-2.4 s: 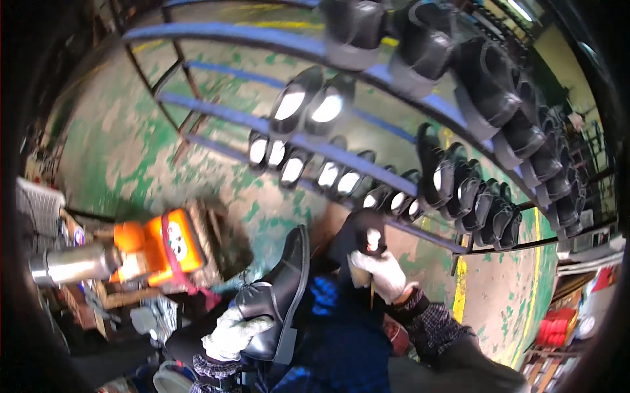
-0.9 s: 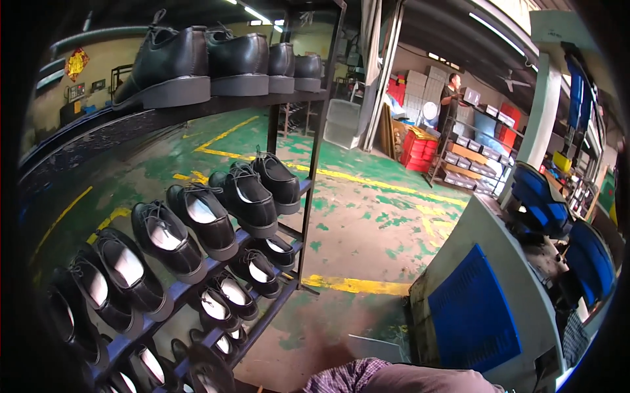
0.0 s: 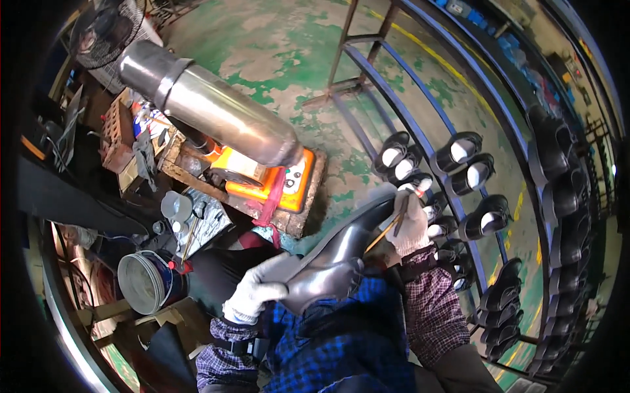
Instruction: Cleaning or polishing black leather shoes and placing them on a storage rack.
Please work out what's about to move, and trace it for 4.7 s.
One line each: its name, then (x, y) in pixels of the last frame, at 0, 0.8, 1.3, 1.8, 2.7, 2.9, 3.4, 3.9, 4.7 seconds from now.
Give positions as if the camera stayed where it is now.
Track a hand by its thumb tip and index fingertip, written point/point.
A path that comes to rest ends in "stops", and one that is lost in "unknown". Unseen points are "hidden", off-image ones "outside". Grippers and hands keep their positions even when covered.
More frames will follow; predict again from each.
black leather lace-up shoe: (335, 260) (291, 205) (342, 195) (377, 172) (327, 216) (308, 211) (306, 225) (341, 293) (401, 292)
wooden swab stick with polishing pad: (399, 216) (355, 166) (418, 184) (444, 172) (409, 176) (385, 154) (380, 164) (448, 228) (473, 279)
left hand: (287, 293)/(288, 258) (237, 231)/(258, 224) (277, 199)/(308, 217) (317, 166)/(342, 181) (288, 251)/(310, 253) (288, 261)/(310, 264) (273, 265)/(312, 267) (299, 325)/(315, 294) (346, 321)/(360, 291)
right hand: (416, 196)/(398, 204) (350, 137)/(336, 136) (423, 162)/(416, 167) (455, 144)/(451, 149) (406, 160)/(396, 152) (364, 137)/(357, 137) (367, 155)/(362, 156) (485, 212)/(467, 211) (483, 264)/(488, 262)

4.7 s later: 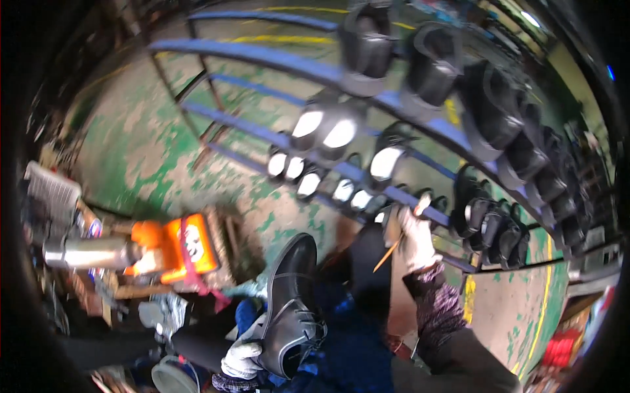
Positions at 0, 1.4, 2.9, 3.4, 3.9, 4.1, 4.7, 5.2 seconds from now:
black leather lace-up shoe: (291, 305) (412, 172) stops
black leather lace-up shoe: (469, 201) (308, 267) (199, 267) (224, 208) (194, 266) (200, 271) (176, 266) (172, 284)
wooden swab stick with polishing pad: (402, 233) (335, 328) (256, 207) (302, 160) (253, 208) (252, 212) (193, 195) (187, 211)
left hand: (261, 349)/(278, 313) (278, 307)/(295, 289) (193, 295)/(209, 286) (181, 236)/(204, 225) (187, 297)/(200, 289) (203, 307)/(213, 297) (211, 309)/(217, 294) (206, 326)/(218, 311)
right hand: (402, 212)/(410, 204) (316, 334)/(311, 320) (244, 196)/(238, 184) (291, 131)/(291, 130) (238, 195)/(236, 183) (235, 197)/(235, 192) (175, 178)/(178, 183) (170, 193)/(174, 200)

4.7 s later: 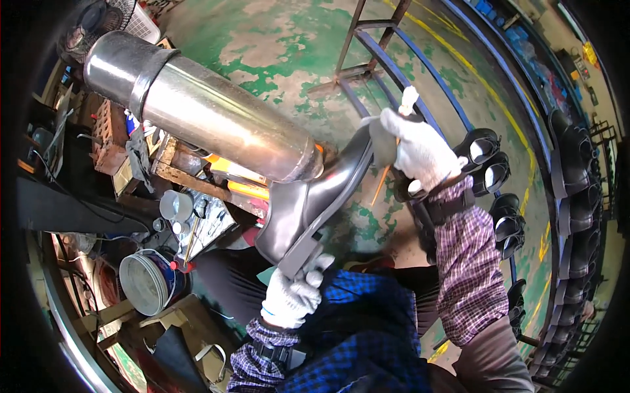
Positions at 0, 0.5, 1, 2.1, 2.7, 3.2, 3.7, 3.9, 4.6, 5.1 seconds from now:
black leather lace-up shoe: (315, 204) (309, 228) (383, 301) (467, 309) (517, 266) stops
black leather lace-up shoe: (510, 304) (510, 304) (510, 304) (510, 304) (507, 314) (490, 322) (381, 296) (361, 300) (312, 202) (327, 230)
wooden swab stick with polishing pad: (392, 145) (395, 164) (470, 233) (472, 322) (488, 334) (469, 349) (464, 274) (421, 239) (387, 157) (420, 214)
left hand: (294, 260)/(318, 250) (283, 278)/(315, 272) (325, 344)/(345, 300) (427, 296)/(437, 298) (485, 280)/(484, 280) (462, 315)/(458, 325) (327, 333)/(345, 291) (316, 335)/(327, 296) (241, 213)/(254, 207) (254, 246)/(275, 240)
right hand: (388, 114)/(377, 118) (392, 131)/(380, 137) (490, 219)/(473, 217) (488, 314)/(486, 311) (488, 327)/(500, 324) (467, 342)/(467, 342) (476, 259)/(467, 249) (433, 223)/(417, 223) (402, 124)/(385, 134) (427, 188)/(415, 177)

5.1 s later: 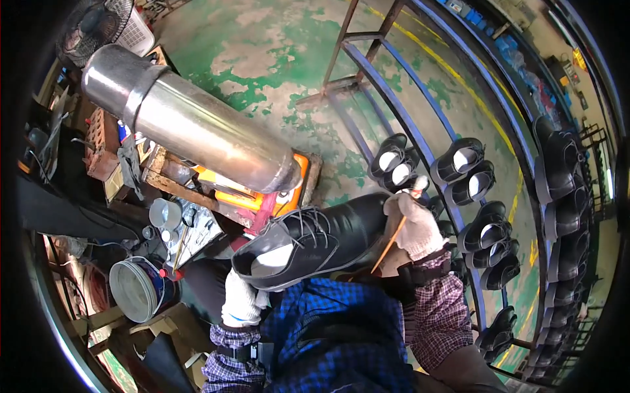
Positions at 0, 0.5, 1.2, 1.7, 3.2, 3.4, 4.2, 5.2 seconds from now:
black leather lace-up shoe: (310, 241) (379, 192) (315, 218) (314, 235) (405, 323) (413, 323) (499, 308) (503, 300)
wooden swab stick with polishing pad: (401, 224) (455, 193) (402, 201) (395, 175) (450, 298) (501, 278) (447, 366) (484, 339)
left hand: (240, 255)/(260, 250) (330, 209)/(336, 195) (267, 242)/(280, 240) (291, 282)/(302, 291) (343, 356)/(348, 317) (339, 359)/(353, 325) (486, 301)/(486, 302) (471, 305)/(486, 291)
right hand: (407, 199)/(395, 189) (469, 164)/(464, 163) (414, 170)/(403, 164) (377, 171)/(371, 160) (469, 294)/(430, 298) (523, 266)/(515, 262) (459, 362)/(453, 360) (490, 333)/(485, 337)

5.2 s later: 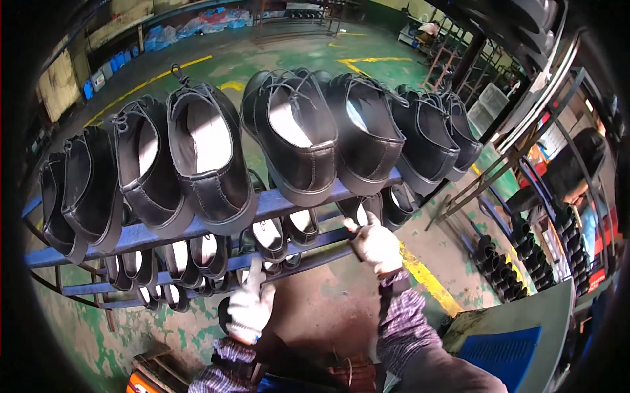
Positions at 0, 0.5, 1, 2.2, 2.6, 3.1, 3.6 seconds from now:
black leather lace-up shoe: (362, 212) (285, 344) outside outside (128, 364) outside outside
wooden swab stick with polishing pad: (359, 239) (307, 388) (167, 375) (141, 344) (121, 304) (128, 372) (94, 358)
left hand: (268, 287)/(255, 261) (281, 386)/(300, 373) outside outside (145, 392)/(141, 382) outside outside
right hand: (351, 232)/(359, 234) (290, 391)/(288, 383) (157, 370)/(150, 356) (130, 340)/(129, 335) (100, 289)/(102, 287) (117, 367)/(116, 362) unknown

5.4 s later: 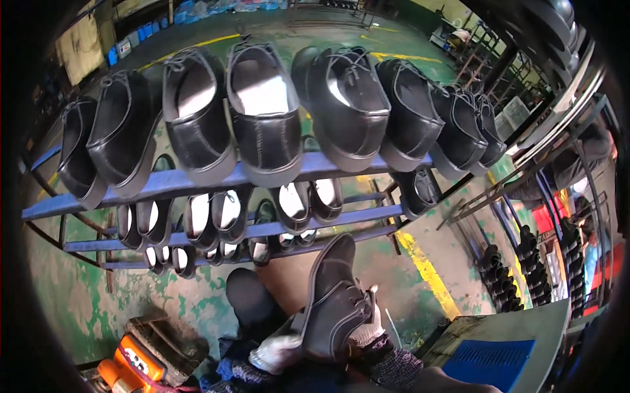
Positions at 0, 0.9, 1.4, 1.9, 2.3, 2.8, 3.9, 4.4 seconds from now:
black leather lace-up shoe: (333, 300) (352, 195) stops
black leather lace-up shoe: (417, 192) (412, 196) (357, 294) (173, 352) outside (135, 383) (113, 340) (137, 384)
wooden swab stick with polishing pad: (367, 303) (412, 196) (386, 308) outside (158, 326) (114, 313) (120, 273) (122, 330)
left hand: (302, 337)/(315, 324) (326, 243)/(317, 218) (314, 356)/(319, 346) outside/(194, 369) outside outside/(143, 391) (125, 361)/(115, 350) outside/(162, 392)
right hand: (377, 288)/(345, 289) (408, 187)/(407, 184) (374, 307)/(380, 314) outside (140, 313)/(137, 306) (92, 292)/(97, 308) (97, 252)/(101, 250) (106, 324)/(109, 319)

